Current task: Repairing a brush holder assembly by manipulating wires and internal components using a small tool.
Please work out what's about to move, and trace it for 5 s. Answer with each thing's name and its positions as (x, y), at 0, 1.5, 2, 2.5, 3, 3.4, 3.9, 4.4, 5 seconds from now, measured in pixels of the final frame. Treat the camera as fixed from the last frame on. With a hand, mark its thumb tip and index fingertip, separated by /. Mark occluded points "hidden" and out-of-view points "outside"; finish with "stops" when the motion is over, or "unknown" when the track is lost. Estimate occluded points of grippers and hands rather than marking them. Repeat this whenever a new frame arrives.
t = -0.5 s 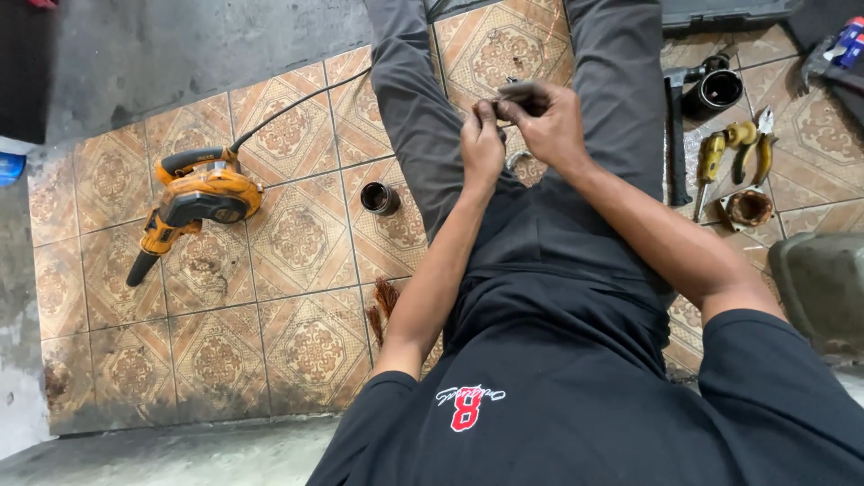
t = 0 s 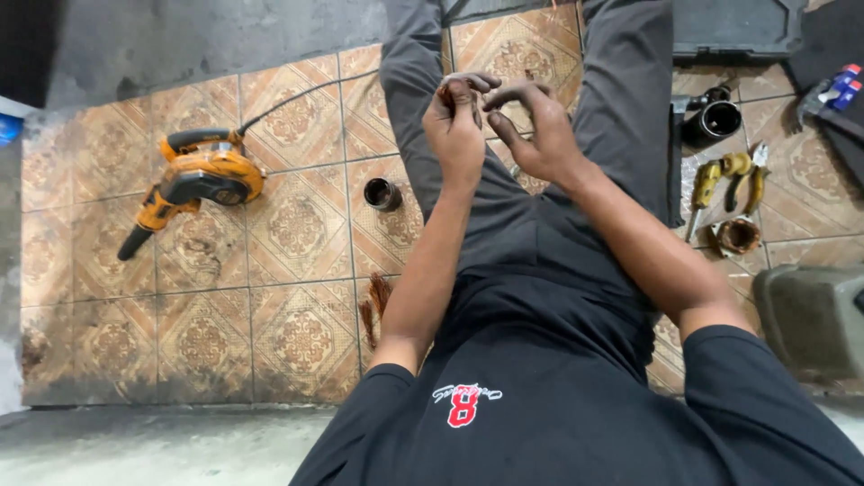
small brush holder assembly with copper wires: (456, 94) (514, 99) (490, 144) (492, 141) (518, 95) (503, 128) (506, 113) (447, 113) (540, 131)
left hand: (458, 81)/(483, 90) (480, 74)/(505, 62) (436, 99)/(455, 120) (432, 93)/(454, 127) (491, 80)/(522, 78) (467, 92)/(483, 109) (480, 81)/(502, 100) (418, 77)/(439, 99) (527, 135)/(527, 165)
right hand: (494, 123)/(490, 107) (521, 120)/(524, 153) (498, 149)/(513, 166) (503, 151)/(517, 163) (534, 120)/(535, 156) (512, 130)/(521, 152) (520, 121)/(523, 151) (517, 173)/(520, 168) (518, 161)/(538, 102)

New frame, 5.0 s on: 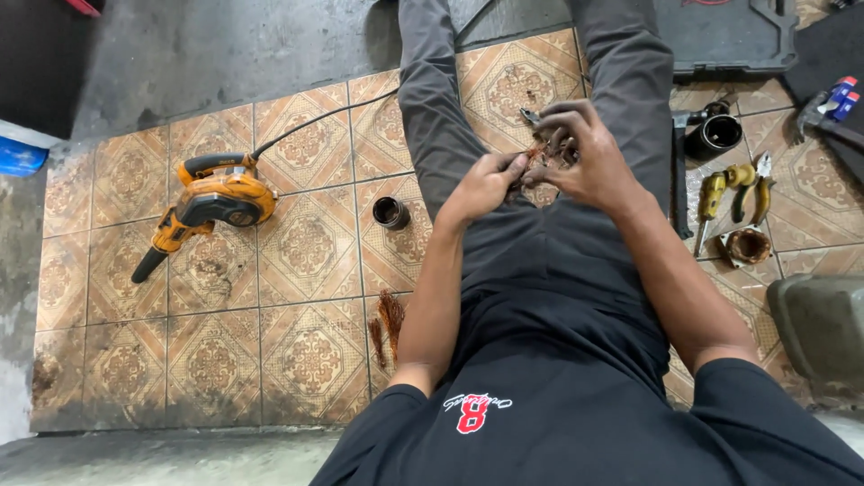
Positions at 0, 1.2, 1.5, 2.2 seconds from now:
small brush holder assembly with copper wires: (540, 153) (534, 189) (530, 175) (529, 167)
left hand: (527, 157)/(528, 185) (527, 190)/(524, 218) (519, 169)/(521, 202) (518, 166)/(519, 195)
right hand: (520, 180)/(538, 126) (536, 183)/(541, 185) (529, 183)/(536, 174) (533, 165)/(530, 162)

